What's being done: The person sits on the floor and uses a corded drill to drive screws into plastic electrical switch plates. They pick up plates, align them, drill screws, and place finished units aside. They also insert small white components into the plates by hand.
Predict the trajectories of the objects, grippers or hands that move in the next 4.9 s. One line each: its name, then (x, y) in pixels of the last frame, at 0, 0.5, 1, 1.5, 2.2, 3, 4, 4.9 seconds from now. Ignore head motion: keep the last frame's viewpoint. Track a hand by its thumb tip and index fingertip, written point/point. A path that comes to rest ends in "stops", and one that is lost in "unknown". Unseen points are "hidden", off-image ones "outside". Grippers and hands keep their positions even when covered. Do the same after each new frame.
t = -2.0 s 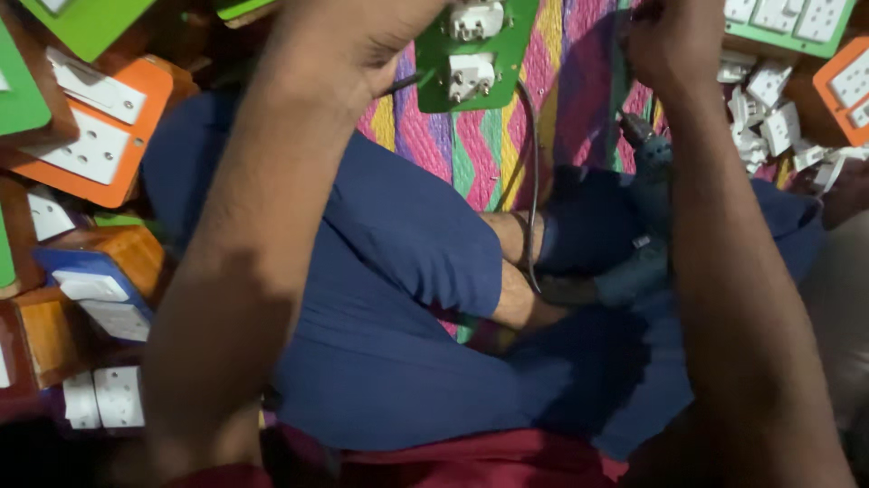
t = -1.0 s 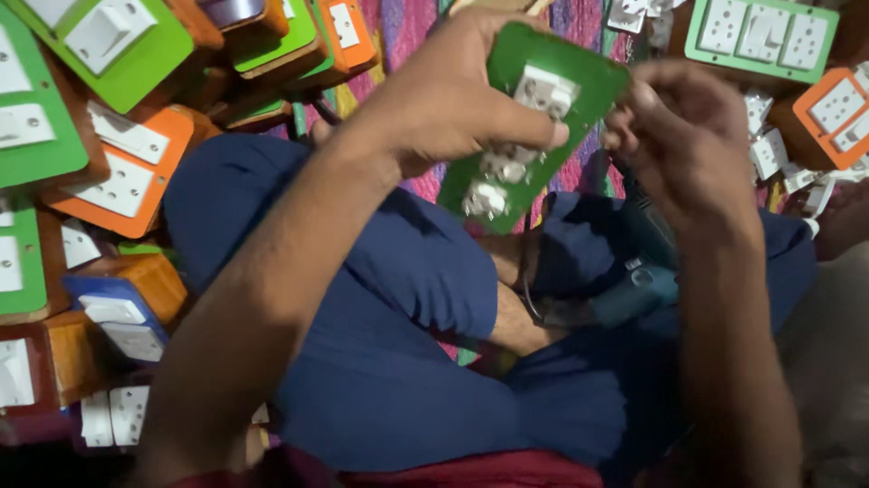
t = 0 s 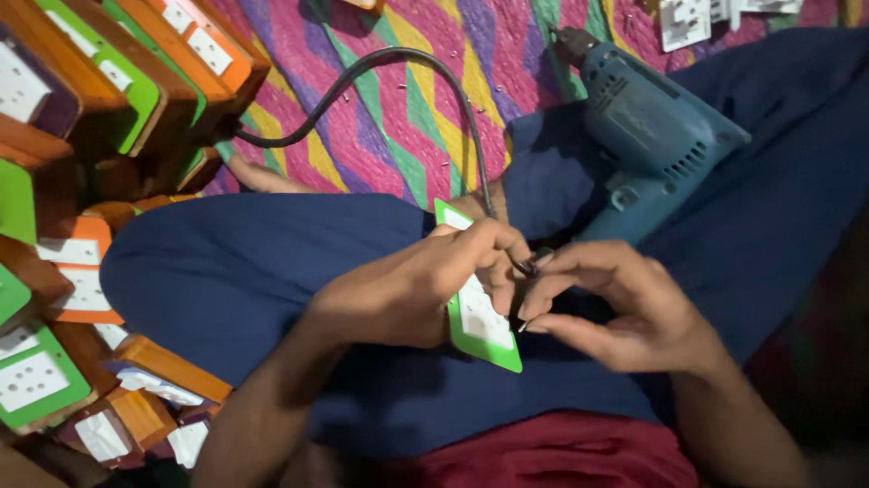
green three-module switch plate: (478, 301) (474, 294) (481, 257) (503, 234) (523, 206) (522, 214) (519, 314) (283, 253)
small metal screw: (523, 325) (506, 317) (509, 252) hidden hidden hidden hidden hidden
left hand: (494, 335)/(521, 261) (493, 323)/(522, 202) (486, 285)/(494, 143) (500, 261)/(503, 169) (535, 228)/(535, 205) (532, 181)/(528, 189) (540, 407)/(520, 330) (196, 243)/(289, 232)
right hand: (546, 328)/(551, 259) (529, 322)/(544, 274) (534, 278)/(543, 224) (548, 250)/(565, 206) (565, 211)/(588, 176) (563, 215)/(587, 179) (562, 346)/(588, 315) (491, 153)/(497, 125)

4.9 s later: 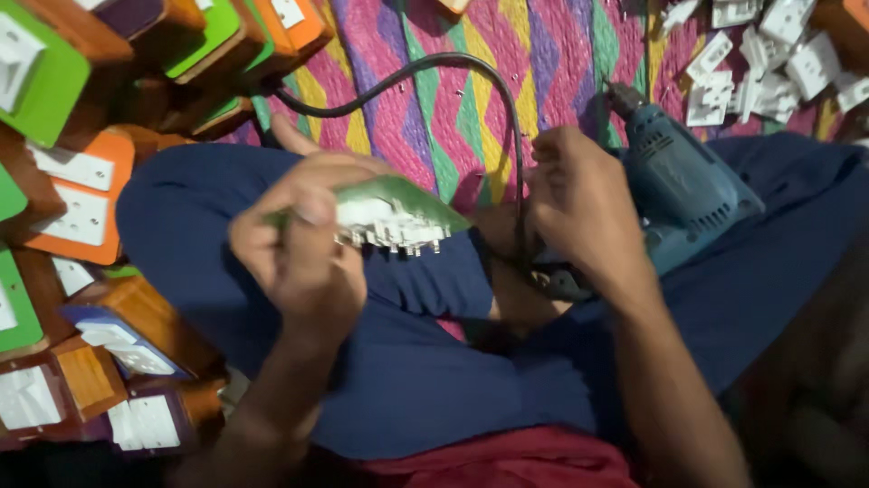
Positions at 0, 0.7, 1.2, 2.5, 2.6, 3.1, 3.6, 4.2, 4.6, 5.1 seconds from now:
green three-module switch plate: (380, 217) (417, 231) (423, 156) (468, 263) (467, 263) (464, 256) (458, 266) (452, 263) (450, 259) (449, 254)
left hand: (306, 184)/(381, 198) (341, 133)/(410, 144) (393, 78)/(422, 87) (499, 167)/(525, 217) (496, 170)/(523, 217) (489, 162)/(489, 207) (475, 166)/(481, 208) (449, 144)/(483, 190) (446, 139)/(478, 184) (429, 126)/(475, 163)
right hand: (535, 174)/(546, 150) (540, 124)/(556, 125) (527, 103)/(539, 104) (532, 251)/(540, 233) (518, 253)/(525, 232) (508, 228)/(513, 210) (504, 243)/(513, 222) (496, 276)/(508, 230) (534, 269)/(505, 212) (578, 237)/(520, 219)

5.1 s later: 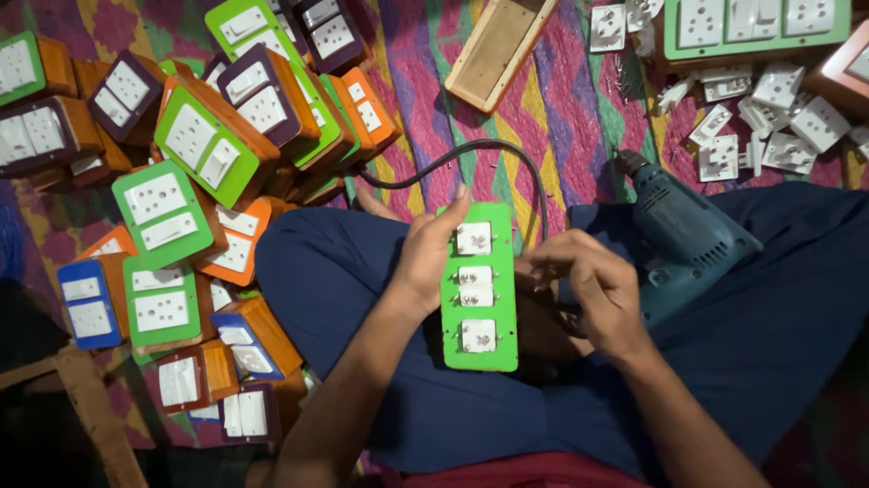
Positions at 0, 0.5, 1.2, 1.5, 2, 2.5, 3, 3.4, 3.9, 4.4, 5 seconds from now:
green three-module switch plate: (478, 286) (492, 280) (481, 250) (482, 252) (470, 255) (458, 244) (470, 236) (472, 241) (464, 244) (466, 242) (493, 231)
teal corded drill: (688, 230) (688, 230) (688, 230) (688, 230) (698, 210) (698, 213) (688, 298) (666, 302) (660, 301) (657, 306) (679, 301)
left hand: (460, 189)/(499, 216) (462, 189)/(510, 213) (519, 248)/(492, 188) (494, 248)/(516, 212) (446, 213)/(506, 212) (388, 197)/(487, 201) (426, 190)/(485, 186) (428, 192)/(487, 186) (422, 201)/(485, 198) (429, 212)/(488, 209) (485, 207)/(483, 187)
right hand: (574, 267)/(534, 258) (513, 301)/(498, 272) (557, 325)/(551, 289) (721, 320)/(717, 323) (681, 259)/(668, 238) (659, 245)/(662, 217) (654, 366)/(636, 310) (638, 371)/(623, 315) (642, 363)/(632, 298) (637, 362)/(630, 311) (670, 371)/(650, 307)

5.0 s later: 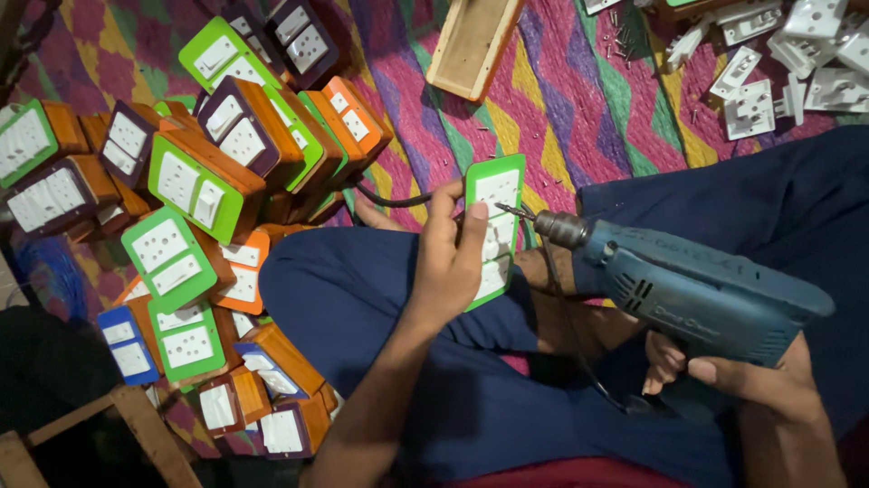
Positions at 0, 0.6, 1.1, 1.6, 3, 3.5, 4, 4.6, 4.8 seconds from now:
green three-module switch plate: (493, 230) (504, 227) (504, 231) (508, 231) (542, 314) (536, 296) (498, 274) (481, 265) (486, 256)
teal corded drill: (699, 296) (697, 291) (699, 286) (717, 295) (677, 221) stops
left hand: (480, 207)/(477, 185) (508, 219)/(487, 181) (511, 221)/(490, 186) (506, 222)/(493, 201) (533, 241)/(573, 260) (514, 234)/(558, 246) (441, 214)/(485, 226) (404, 194)/(452, 193) (478, 214)/(457, 192)
right hand: (701, 369)/(673, 296) (693, 360)/(670, 295) (693, 348)/(662, 300) (706, 350)/(678, 289) (554, 302)/(571, 260) (560, 298)/(558, 285) (520, 350)/(500, 299) (536, 355)/(549, 282) (548, 342)/(538, 296)

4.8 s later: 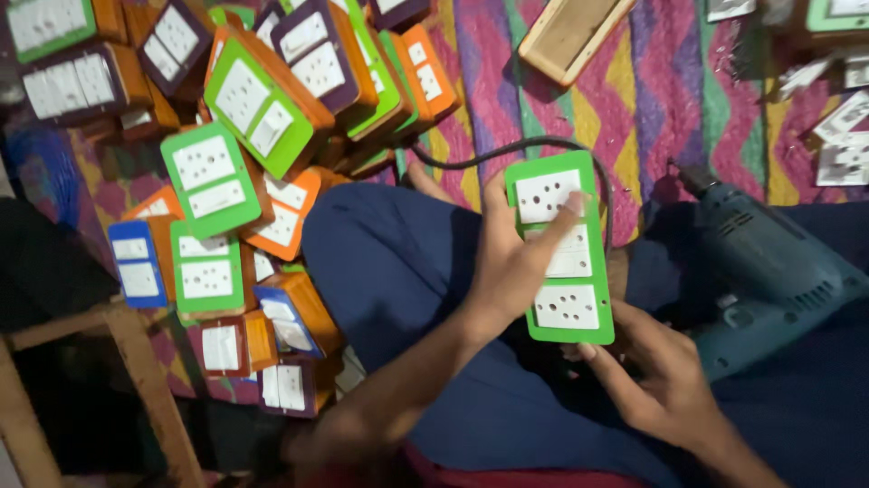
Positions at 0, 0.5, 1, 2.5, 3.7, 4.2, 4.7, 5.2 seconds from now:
green three-module switch plate: (561, 249) (587, 19) outside (32, 45) stops
teal corded drill: (774, 260) (774, 260) (774, 260) (774, 260) (774, 260) (774, 260) (794, 271) (813, 263)
orange wooden switch box: (574, 34) (574, 34) (614, 3) hidden (64, 63) stops
light green three-module switch plate: (839, 12) (839, 12) (839, 12) (839, 12) (839, 12) (839, 12) (743, 18) (599, 68)
brown wooden switch box: (831, 41) (831, 41) (831, 41) (831, 41) (831, 41) (831, 41) (751, 64) (611, 106)
left hand: (564, 204)/(533, 177) (599, 70)/outside (613, 7)/outside (42, 6)/(51, 2) unknown
right hand: (591, 350)/(591, 302) (619, 361)/(612, 337) (621, 368)/(613, 347) (648, 279)/(635, 260) (595, 314)/(589, 291) (696, 342)/(729, 311) (728, 282)/(684, 269) (739, 277)/(714, 262)

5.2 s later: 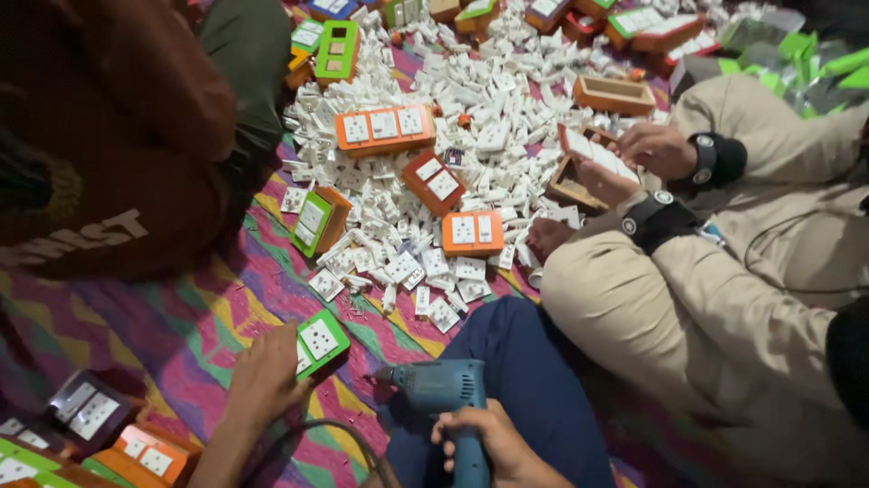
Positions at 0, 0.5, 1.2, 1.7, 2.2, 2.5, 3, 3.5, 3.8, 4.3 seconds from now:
teal corded drill: (445, 389) (489, 368) (471, 399) (464, 461) (461, 437) (459, 434) (463, 426) (464, 418) stops
light green three-module switch plate: (312, 344) (312, 321) (362, 337) (346, 347) (366, 332) (368, 331) (364, 338) (364, 328) (377, 314) (377, 314)
brown wooden switch box: (326, 366) (318, 373) (286, 370) stops
left hand: (312, 378)/(296, 319) (335, 349)/(308, 324) (360, 353)/(351, 330) (343, 389)/(320, 348) (364, 375)/(344, 343) (367, 373)/(344, 339) (358, 383)/(342, 351) (361, 360)/(321, 352) (374, 363)/(343, 353) (368, 364)/(341, 349)
right hand: (444, 418)/(436, 416) (513, 416)/(481, 420) (486, 443)/(458, 410) outside/(451, 455) (478, 473)/(455, 441) (480, 470)/(457, 443) (485, 461)/(460, 432) (490, 460)/(465, 427) (487, 459)/(469, 435) (489, 457)/(470, 433)

